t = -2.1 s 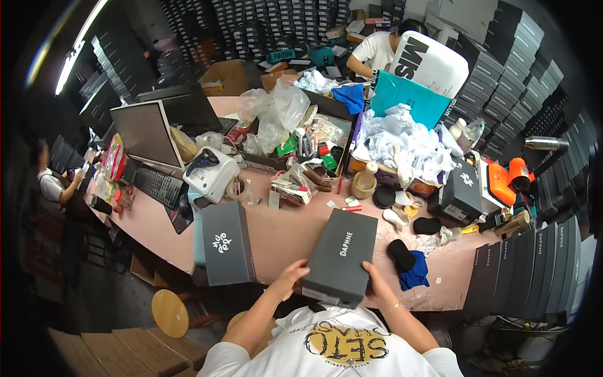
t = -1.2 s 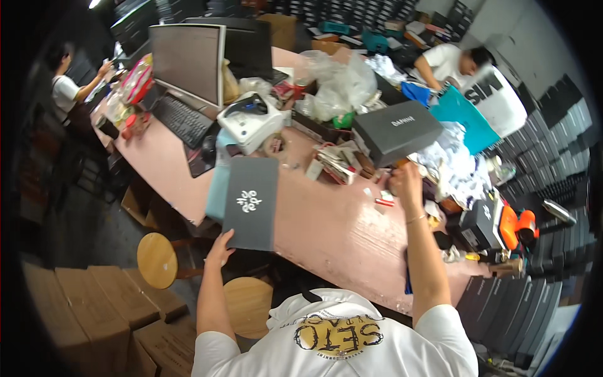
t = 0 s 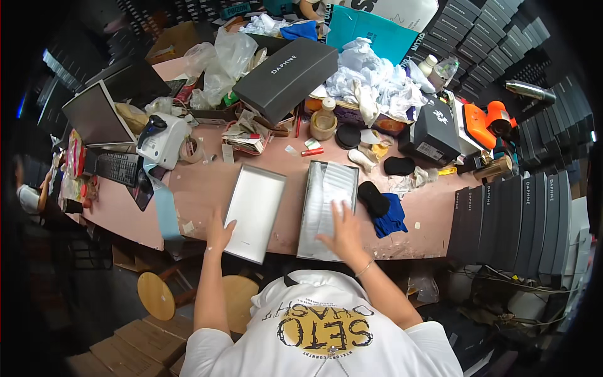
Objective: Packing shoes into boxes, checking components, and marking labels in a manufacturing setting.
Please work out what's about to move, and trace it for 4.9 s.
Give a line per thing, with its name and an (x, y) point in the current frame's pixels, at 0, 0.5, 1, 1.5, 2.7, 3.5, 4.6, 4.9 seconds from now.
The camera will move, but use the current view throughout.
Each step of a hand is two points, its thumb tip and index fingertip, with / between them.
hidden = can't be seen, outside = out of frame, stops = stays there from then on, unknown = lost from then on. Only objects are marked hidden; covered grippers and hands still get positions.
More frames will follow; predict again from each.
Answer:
white ribbed foam sheet: (329, 203) (318, 205) (347, 210) (341, 224) (311, 199) (325, 163) (371, 207) (371, 207)
thin white shoe bag: hidden hidden hidden hidden (332, 199) (360, 271) (337, 323) (333, 326)
thin white shoe bag: hidden (343, 198) (398, 196) (420, 228) stops
left hand: (241, 216)/(231, 204) (325, 257)/(330, 244) (332, 249)/(332, 233) (285, 237)/(287, 234) (295, 203)/(296, 195) (326, 258)/(335, 249) (305, 292)/(326, 293) (324, 311)/(331, 296)
right hand: (319, 238)/(327, 210) (349, 215)/(350, 200) (409, 212)/(418, 184) (358, 254)/(353, 239) (329, 223)/(331, 222) (319, 325)/(319, 319) (377, 330)/(383, 319) (358, 343)/(359, 322)

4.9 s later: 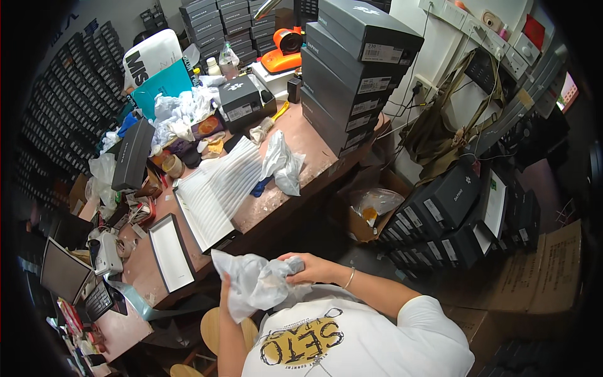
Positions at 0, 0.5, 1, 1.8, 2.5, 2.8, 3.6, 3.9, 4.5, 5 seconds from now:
black strappy sandal: (281, 270) (285, 269) (233, 235) (172, 207) (189, 196) (188, 197) (179, 197) (177, 214) (181, 216) (172, 215)
thin white shoe bag: (253, 283) (209, 272) (177, 247) (137, 221) (148, 180) (148, 182) (133, 174) (136, 200) (145, 205) (123, 200)
black oval polishing sponge: (235, 142) (235, 142) (235, 142) (235, 142) (235, 142) (235, 142) (191, 154) (184, 184) (180, 220) (189, 204)
left hand: (232, 274)/(238, 261) (143, 274)/(145, 263) (189, 227)/(195, 225) (173, 211)/(183, 205) (180, 199)/(186, 196) (180, 199)/(185, 193) (181, 202)/(185, 199) (166, 218)/(178, 210) stops
right hand: (285, 282)/(275, 265) (308, 265)/(295, 252) (262, 249)/(256, 230) (189, 247)/(182, 209) (217, 190)/(205, 200) (218, 173)/(216, 171) (196, 156)/(187, 151) (195, 185)/(180, 180) (188, 225)/(178, 222) (200, 202)/(189, 198)

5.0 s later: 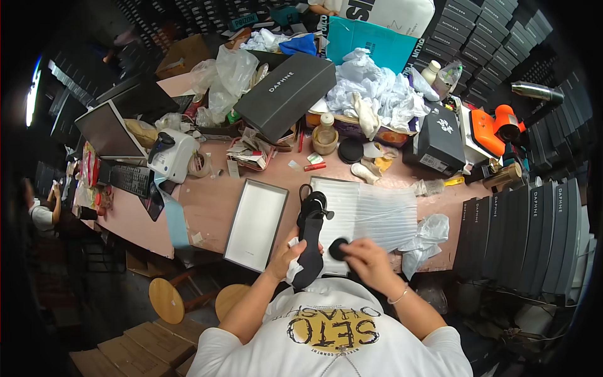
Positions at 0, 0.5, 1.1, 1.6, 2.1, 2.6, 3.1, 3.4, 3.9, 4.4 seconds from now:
black strappy sandal: (309, 239) (306, 248) (335, 209) (340, 193) stops
black strappy sandal: hidden hidden hidden hidden (427, 224) hidden hidden hidden (327, 257) (356, 209)
thin white shoe bag: (294, 264) (281, 271) (317, 242) (340, 234) (351, 216) stops
thin white shoe bag: (426, 241) (426, 241) (426, 241) (420, 240) (422, 236) (311, 211) (268, 196) (298, 215) (320, 255) (280, 238)
black oval polishing sponge: (340, 250) (354, 211) (392, 215) (405, 203) stops
left hand: (304, 242)/(313, 227) (297, 251)/(314, 242) (327, 214)/(323, 201) (345, 242)/(347, 229) (366, 245)/(369, 235) (325, 234)/(334, 226) (277, 220)/(294, 211) (276, 218)/(295, 206) (286, 240)/(291, 239) (276, 226)/(273, 227)
right hand: (352, 255)/(345, 243) (355, 223)/(349, 205) (394, 211)/(401, 201) (418, 246)/(431, 245) (432, 247)/(431, 242) (329, 264)/(343, 241) (338, 233)/(338, 226) (326, 238)/(332, 235) (336, 259)/(329, 232) (361, 239)/(370, 217)

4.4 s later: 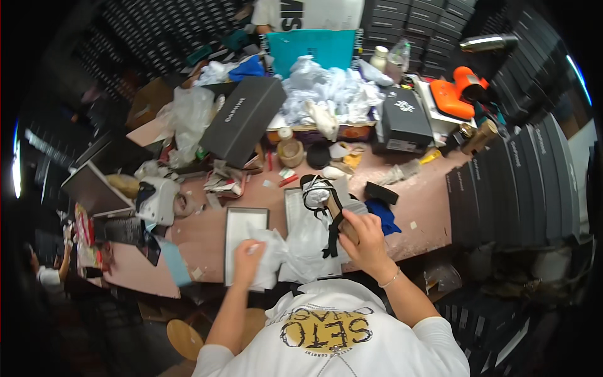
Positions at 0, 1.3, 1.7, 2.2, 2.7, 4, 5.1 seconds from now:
black strappy sandal: (327, 212) (302, 226) (310, 241) (308, 249) (298, 248) (260, 240) (265, 236)
thin white shoe bag: (267, 256) (284, 281) stops
black oval polishing sponge: (381, 193) (318, 158) (309, 233) (307, 252) (313, 278) (319, 252) (310, 260)
left hand: (262, 246)/(260, 247) (312, 247)/(316, 244) (322, 259)/(323, 258) (305, 263)/(318, 265) (278, 247)/(307, 251) (243, 234)/(267, 232) (254, 235)/(275, 233)
right hand: (340, 239)/(341, 215) (324, 165)/(317, 151) (310, 223)/(302, 213) (312, 246)/(306, 237) (328, 282)/(319, 279) (327, 258)/(318, 242) (304, 268)/(302, 246)

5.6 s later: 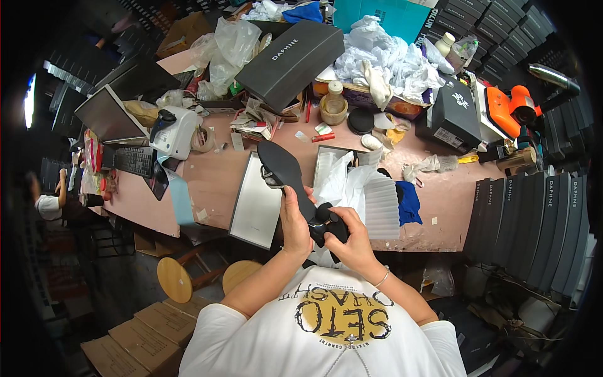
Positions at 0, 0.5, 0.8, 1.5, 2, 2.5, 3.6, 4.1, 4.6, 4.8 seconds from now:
black strappy sandal: (293, 190) (294, 192) (294, 193) (290, 197) (308, 187) (310, 191) (360, 214) (349, 218) (342, 217) (339, 219)
black oval polishing sponge: (334, 228) (334, 228) (335, 229) (343, 235) (321, 223) (356, 236) (409, 171) stops
left hand: (283, 187)/(306, 192) (283, 188)/(307, 192) (283, 189)/(307, 194) (268, 184)/(298, 188) (281, 187)/(317, 194) (300, 176)/(319, 179) (329, 214)/(335, 201) (332, 210)/(336, 202) (324, 209)/(331, 210) (330, 211)/(332, 211)
right hand: (330, 236)/(331, 211) (330, 236)/(331, 212) (331, 237)/(331, 213) (345, 249)/(337, 237) (335, 247)/(324, 232) (369, 244)/(364, 231) (352, 238)/(367, 234) (343, 238)/(359, 236) (341, 243)/(360, 238) (341, 245)/(357, 240)

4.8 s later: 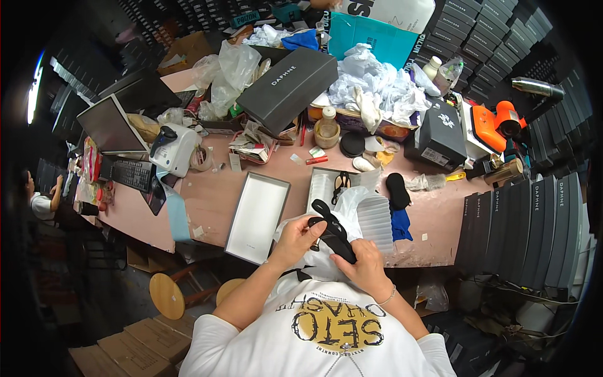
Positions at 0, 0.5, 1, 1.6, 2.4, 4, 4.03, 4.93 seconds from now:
black strappy sandal: (333, 234) (331, 241) (335, 239) (345, 243) (321, 224) (288, 221) (286, 220) (272, 220)
left hand: (324, 225)/(326, 226) (328, 244)/(323, 233) (330, 238)/(328, 233) (331, 235)/(332, 236) (323, 209)/(309, 192) (292, 205)/(290, 196) (291, 204)/(289, 195) (268, 198)/(267, 196)
right hand: (334, 259)/(350, 253) (336, 263)/(350, 256) (342, 261)/(356, 255) (352, 262)/(363, 253) (365, 222)/(363, 217) (416, 141)/(417, 144) (408, 141)/(410, 144) (313, 87)/(339, 82)

